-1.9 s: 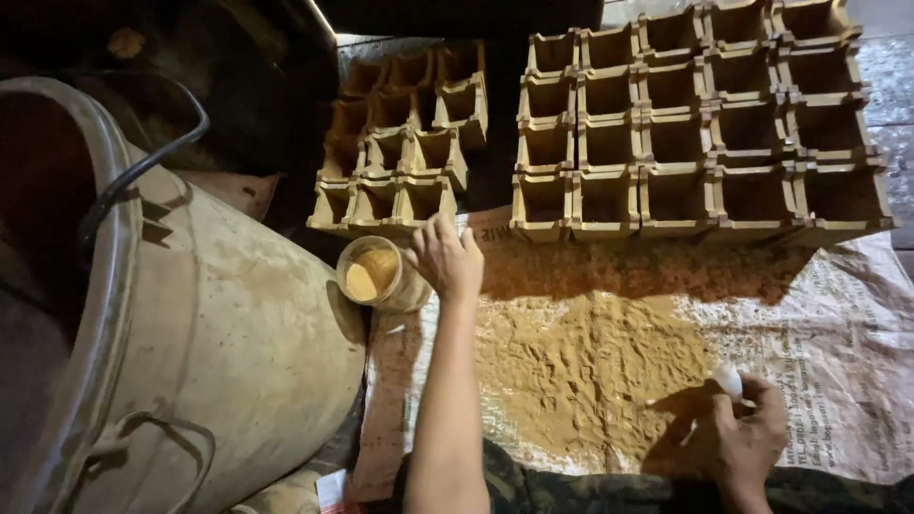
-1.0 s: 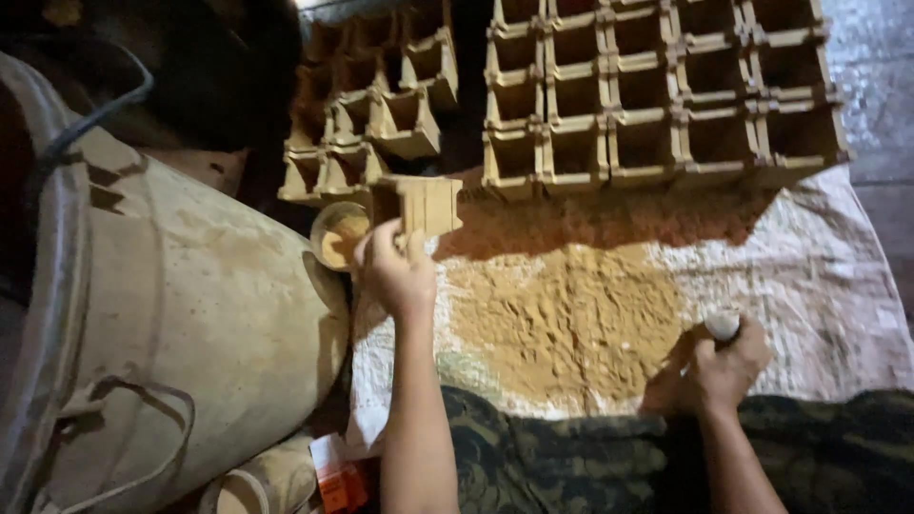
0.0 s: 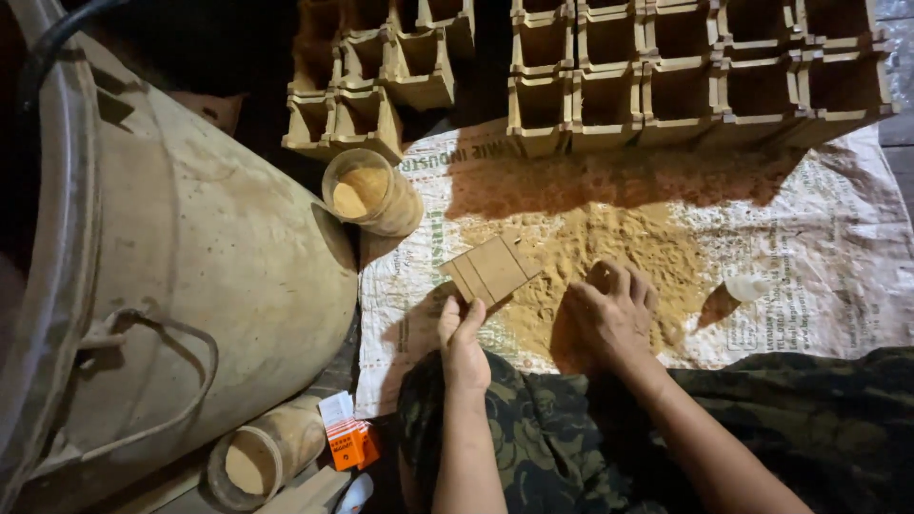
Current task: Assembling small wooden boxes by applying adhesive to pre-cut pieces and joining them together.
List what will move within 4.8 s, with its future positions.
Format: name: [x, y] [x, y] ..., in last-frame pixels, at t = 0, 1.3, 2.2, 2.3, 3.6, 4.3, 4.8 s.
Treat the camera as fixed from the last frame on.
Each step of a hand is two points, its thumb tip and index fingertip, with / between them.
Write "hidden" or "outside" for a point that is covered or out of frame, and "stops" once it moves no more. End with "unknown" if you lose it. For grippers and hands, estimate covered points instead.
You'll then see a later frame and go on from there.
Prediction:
small wooden box: [490, 273] [580, 323] [567, 322] [572, 321] [550, 308] [558, 309] [562, 312]
left hand: [477, 307]/[456, 297] [556, 312]/[548, 336] [567, 336]/[548, 317] [581, 343]/[552, 318] [549, 313]/[528, 302] [556, 327]/[529, 317] [567, 336]/[543, 318]
right hand: [570, 307]/[574, 288] [653, 296]/[656, 292] [612, 310]/[617, 298] [610, 316]/[621, 300] [629, 293]/[630, 281] [625, 301]/[625, 295] [590, 308]/[605, 288]

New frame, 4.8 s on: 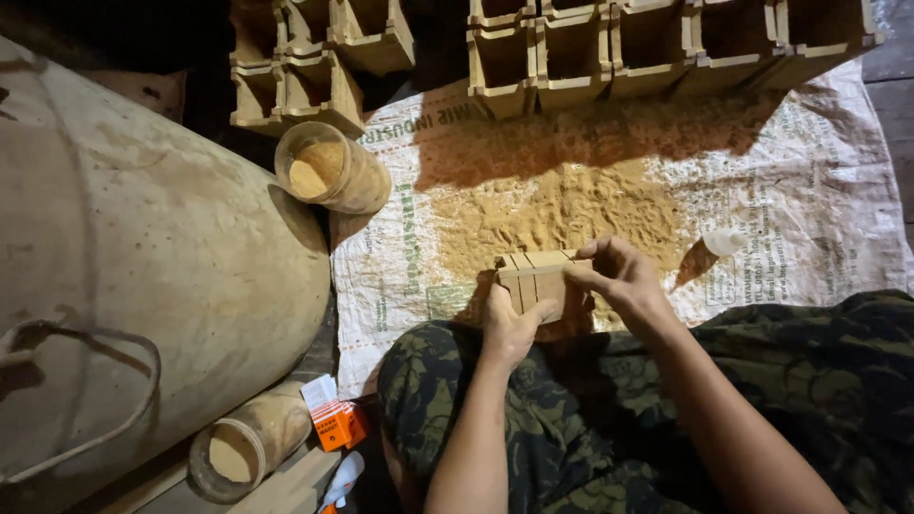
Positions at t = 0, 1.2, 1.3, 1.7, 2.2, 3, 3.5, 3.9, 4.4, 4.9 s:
left hand: [546, 308]/[521, 291] [555, 310]/[522, 279] [556, 311]/[523, 282] [556, 310]/[524, 285] [547, 305]/[515, 281] [541, 304]/[512, 293] [552, 308]/[529, 276] [542, 311]/[528, 283] [543, 310]/[529, 280] [534, 287]/[513, 280]
right hand: [565, 279]/[580, 256] [544, 284]/[562, 263] [547, 288]/[562, 264] [555, 287]/[565, 259] [597, 249]/[591, 244] [610, 262]/[618, 261] [554, 275]/[561, 262] [547, 269]/[558, 253] [547, 257]/[554, 244] [595, 233]/[595, 230]

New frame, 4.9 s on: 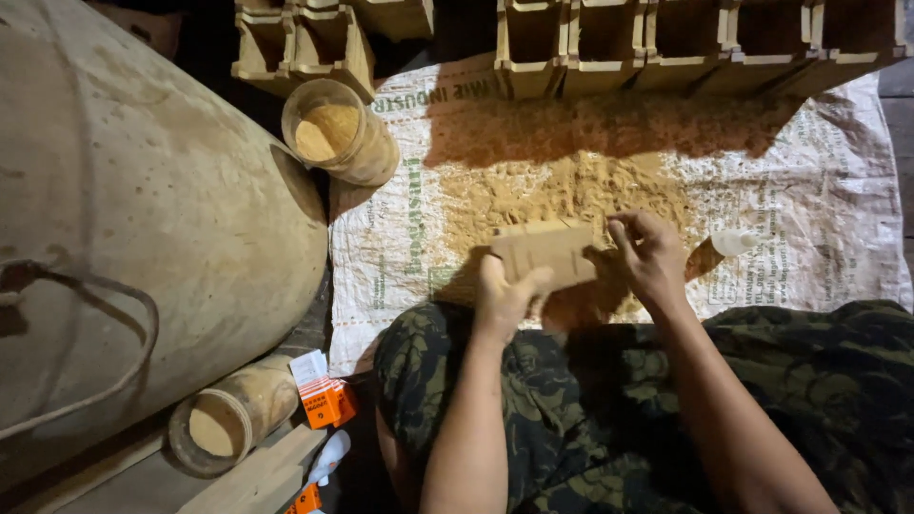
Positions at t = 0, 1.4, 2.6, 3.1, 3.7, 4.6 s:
small wooden box: [544, 257] [547, 261] [542, 253] [563, 263] stops
left hand: [549, 272]/[526, 265] [543, 300]/[539, 260] [541, 278]/[525, 263] [565, 297]/[545, 261] [581, 294]/[555, 252] [573, 288]/[549, 266]
right hand: [611, 223]/[610, 219] [561, 250]/[569, 242] [611, 272]/[613, 266] [603, 243]/[605, 248] [539, 292]/[527, 254] [560, 296]/[532, 265]

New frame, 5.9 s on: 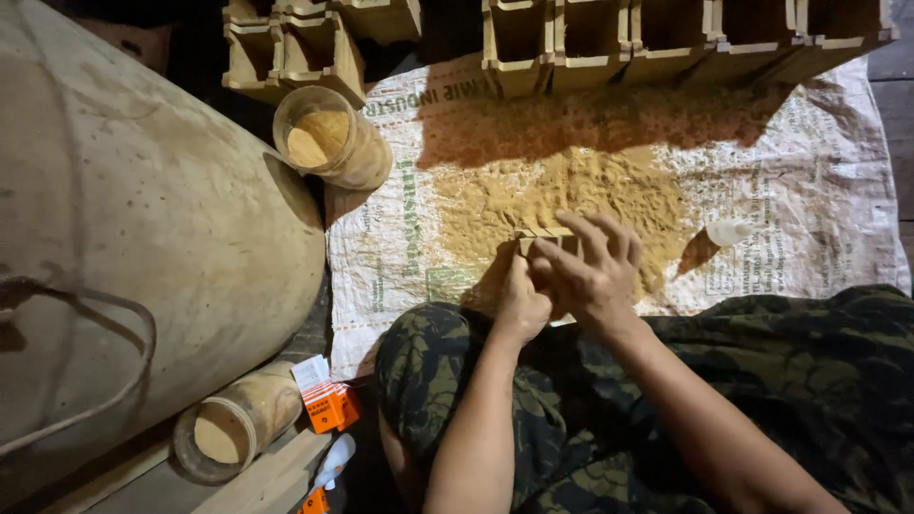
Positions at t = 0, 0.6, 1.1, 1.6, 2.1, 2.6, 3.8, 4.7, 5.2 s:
small wooden box: [554, 257] [554, 254] [554, 255] [559, 255] [562, 254] [556, 254] [562, 259] [534, 248] [556, 261]
left hand: [562, 287]/[553, 254] [562, 295]/[548, 257] [563, 288]/[544, 240] [573, 286]/[546, 235] [565, 287]/[543, 251] [573, 294]/[551, 236] [579, 291]/[548, 250] [535, 266]/[509, 258] [576, 287]/[544, 261]
right hand: [535, 258]/[538, 243] [559, 287]/[551, 247] [544, 290]/[529, 257] [554, 287]/[541, 257] [573, 280]/[567, 252] [538, 280]/[526, 247] [606, 241]/[619, 226] [596, 295]/[605, 276] [605, 247]/[608, 241]

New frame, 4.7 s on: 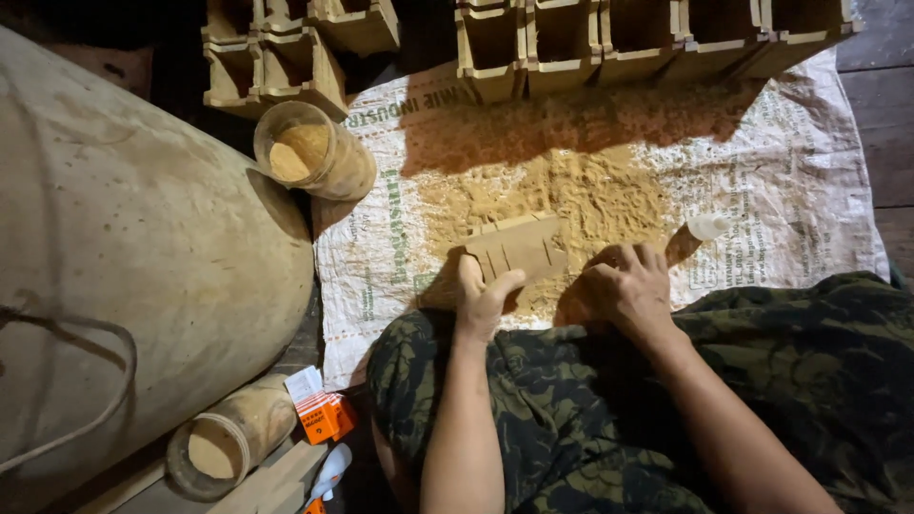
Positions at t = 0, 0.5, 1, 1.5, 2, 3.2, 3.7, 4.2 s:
small wooden box: [517, 251] [540, 263] stops
left hand: [519, 269]/[494, 262] [561, 288]/[528, 264] [557, 291]/[526, 257] [559, 289]/[527, 268] [558, 289]/[528, 259] [562, 286]/[532, 264] [550, 290]/[522, 257] [554, 288]/[524, 250]
right hand: [582, 295]/[591, 276] [586, 248]/[590, 241] [579, 236]/[589, 225] [597, 279]/[601, 274] [584, 257]/[589, 249] [601, 258]/[601, 248] [607, 230]/[615, 239] [555, 278]/[551, 253]

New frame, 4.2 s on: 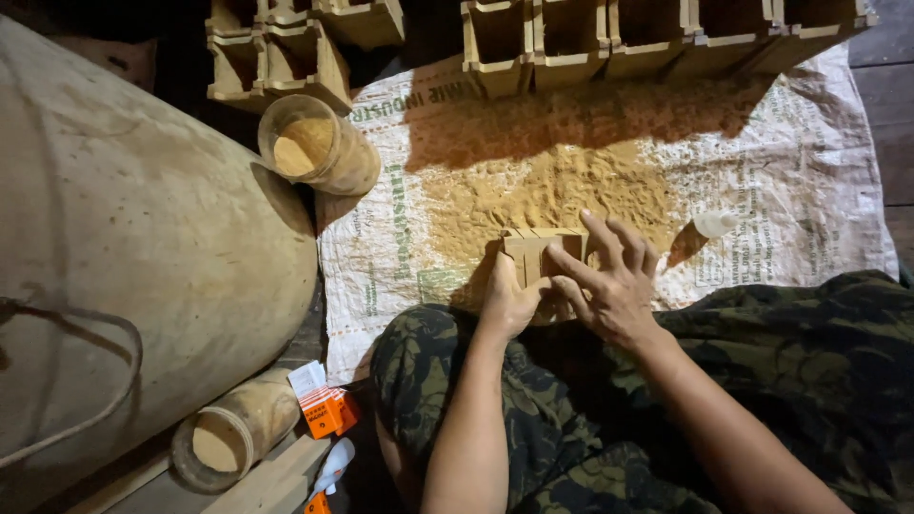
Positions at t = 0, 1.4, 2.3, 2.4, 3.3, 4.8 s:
right hand: [556, 277]/[552, 251] [556, 284]/[556, 257] [545, 280]/[544, 253] [548, 277]/[544, 255] [596, 282]/[596, 268] [589, 247]/[604, 223]

